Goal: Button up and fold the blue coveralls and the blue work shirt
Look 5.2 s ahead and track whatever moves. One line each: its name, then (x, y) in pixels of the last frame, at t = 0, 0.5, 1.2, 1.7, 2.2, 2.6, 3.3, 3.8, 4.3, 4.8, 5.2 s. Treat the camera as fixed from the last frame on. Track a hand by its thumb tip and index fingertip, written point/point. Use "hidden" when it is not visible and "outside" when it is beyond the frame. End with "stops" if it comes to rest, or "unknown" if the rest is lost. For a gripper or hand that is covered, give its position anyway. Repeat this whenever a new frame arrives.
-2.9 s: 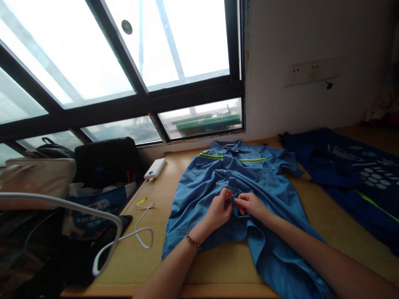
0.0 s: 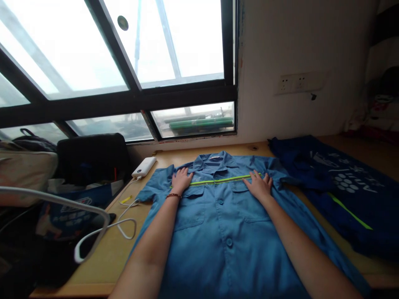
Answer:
light blue work shirt with neon stripe: (223, 210) (220, 211) (220, 210) (221, 211) (222, 212) (221, 212) (222, 211) (222, 207) (221, 189) (231, 200) (233, 218)
left hand: (193, 172)/(190, 168) (187, 173)/(180, 168) (206, 178)/(202, 174) (192, 173)/(190, 170) (152, 185)/(147, 182) (165, 166)/(168, 162) (190, 177)/(183, 172) unknown
right hand: (245, 179)/(251, 172) (275, 169)/(277, 169) (257, 177)/(252, 183) (235, 189)/(237, 176) (236, 188)/(238, 176) unknown

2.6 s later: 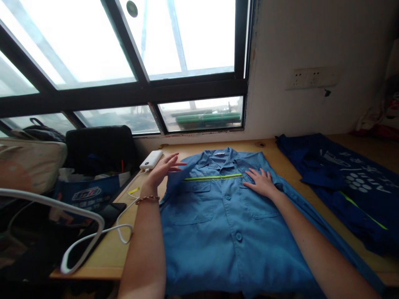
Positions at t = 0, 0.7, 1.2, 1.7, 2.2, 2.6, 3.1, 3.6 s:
light blue work shirt with neon stripe: (230, 206) (230, 205) (229, 201) (229, 183) (243, 194) (244, 212) (243, 218) (248, 218)
left hand: (176, 158)/(177, 155) (197, 171)/(190, 166) unknown

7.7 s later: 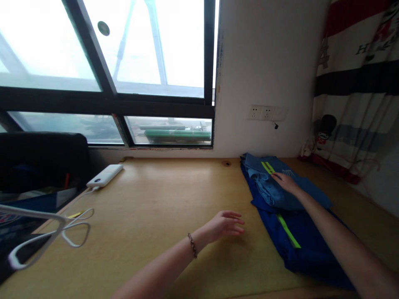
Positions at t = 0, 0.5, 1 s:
light blue work shirt with neon stripe: (282, 183) (275, 185) (284, 213)
left hand: (237, 222)/(240, 217) (170, 212)/(175, 207) (175, 205)/(183, 200)
right hand: (273, 177)/(272, 176) (301, 179)/(299, 184) (347, 239)/(332, 238)

